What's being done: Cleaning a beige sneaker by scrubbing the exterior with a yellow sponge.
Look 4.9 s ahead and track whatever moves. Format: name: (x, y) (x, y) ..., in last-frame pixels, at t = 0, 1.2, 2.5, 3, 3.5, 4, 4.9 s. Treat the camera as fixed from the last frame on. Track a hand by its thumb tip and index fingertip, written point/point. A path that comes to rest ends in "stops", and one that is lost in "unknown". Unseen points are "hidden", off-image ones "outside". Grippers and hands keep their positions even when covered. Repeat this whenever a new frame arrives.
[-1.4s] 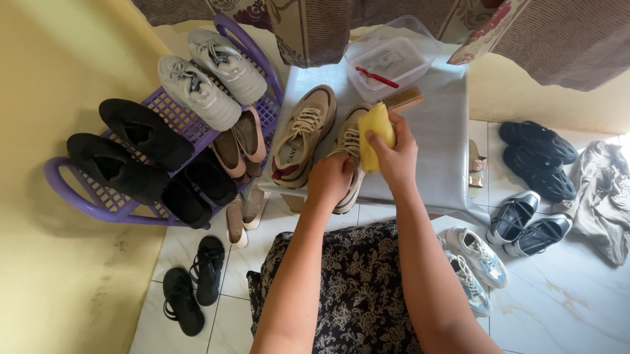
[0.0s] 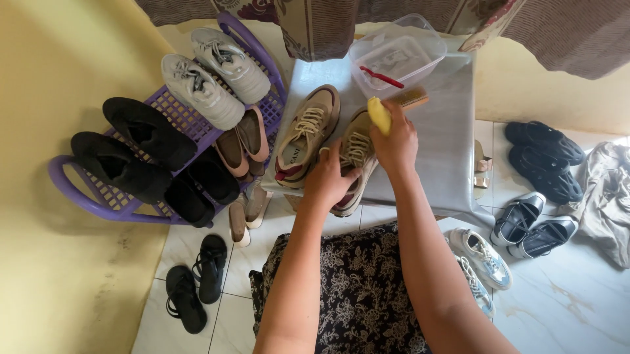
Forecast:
yellow sponge: (379, 116) (375, 119) (369, 125) (387, 118) (378, 141) (379, 155) (375, 144)
left hand: (366, 169)/(349, 144) (359, 173)/(347, 142) (354, 175)/(347, 142) (336, 157)/(335, 139) (328, 147)/(326, 137) (336, 148)/(330, 136) (331, 145)/(332, 135)
right hand: (364, 136)/(369, 113) (369, 133)/(379, 106) (367, 139)/(372, 114) (380, 130)/(391, 103) (376, 145)/(385, 125) (378, 152)/(384, 135) (369, 148)/(382, 127)

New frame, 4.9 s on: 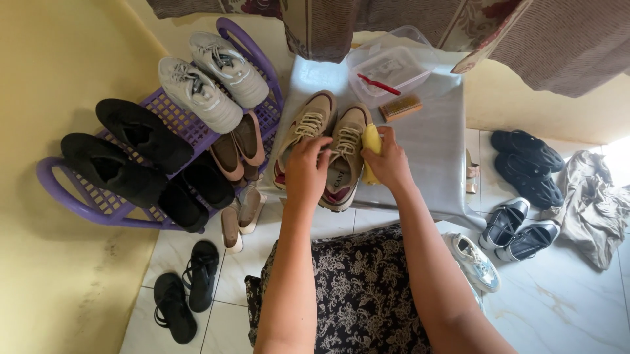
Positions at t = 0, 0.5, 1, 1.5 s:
yellow sponge: (371, 149) (369, 150) (367, 150) (362, 163)
left hand: (329, 149)/(330, 139) (341, 162)/(335, 158) (339, 159)/(330, 150) (327, 150)/(321, 144)
right hand: (365, 153)/(378, 133) (364, 153)/(376, 132) (362, 155)/(375, 130) (356, 169)/(366, 146)

